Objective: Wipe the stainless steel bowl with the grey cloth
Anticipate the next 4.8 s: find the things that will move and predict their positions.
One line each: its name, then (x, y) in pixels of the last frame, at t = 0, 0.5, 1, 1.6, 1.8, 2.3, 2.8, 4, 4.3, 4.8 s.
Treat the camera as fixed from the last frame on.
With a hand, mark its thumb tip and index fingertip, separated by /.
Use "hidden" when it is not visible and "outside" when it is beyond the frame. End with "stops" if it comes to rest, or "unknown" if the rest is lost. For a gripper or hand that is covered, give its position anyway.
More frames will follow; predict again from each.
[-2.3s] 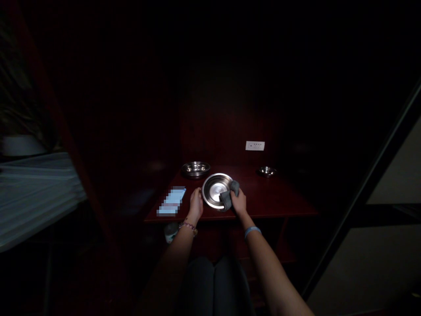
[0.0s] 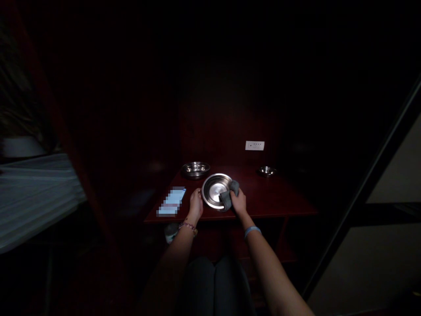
left hand: (200, 188)/(201, 190) (202, 188)/(202, 189) (203, 188)/(204, 188) (202, 189)/(202, 190) (202, 188)/(202, 189) (201, 187)/(203, 189) (202, 189)/(203, 189) (204, 186)/(205, 187) (218, 192)/(215, 188) (214, 192)/(213, 191)

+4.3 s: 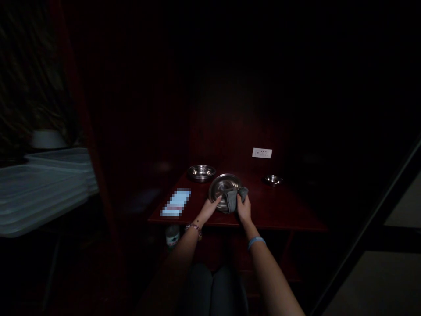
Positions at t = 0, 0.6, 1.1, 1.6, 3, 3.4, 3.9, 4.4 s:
grey cloth: (234, 198) (229, 202) (231, 199) (229, 199) (213, 192) (230, 184) (229, 197) (234, 195)
left hand: (222, 197)/(220, 193) (218, 197)/(218, 196) (220, 199)/(221, 195) (222, 197)/(215, 187) (218, 197)/(219, 191) (215, 191)/(216, 189) (208, 189)/(209, 186) (224, 196)/(227, 197)
right hand: (238, 195)/(238, 192) (232, 196)/(233, 196) (233, 193)/(235, 194) (232, 194)/(233, 195) (216, 187)/(213, 187) (238, 184)/(236, 179) (228, 193)/(226, 193) (236, 192)/(235, 193)

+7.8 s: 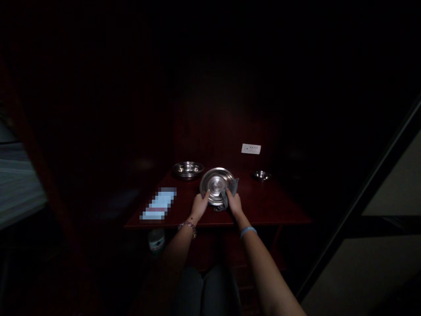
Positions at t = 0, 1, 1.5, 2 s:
stainless steel bowl: (217, 186) (216, 185) (217, 182) (227, 180)
left hand: (211, 190)/(212, 197) (207, 188)/(213, 197) (213, 194)/(213, 205) (203, 185)/(212, 190)

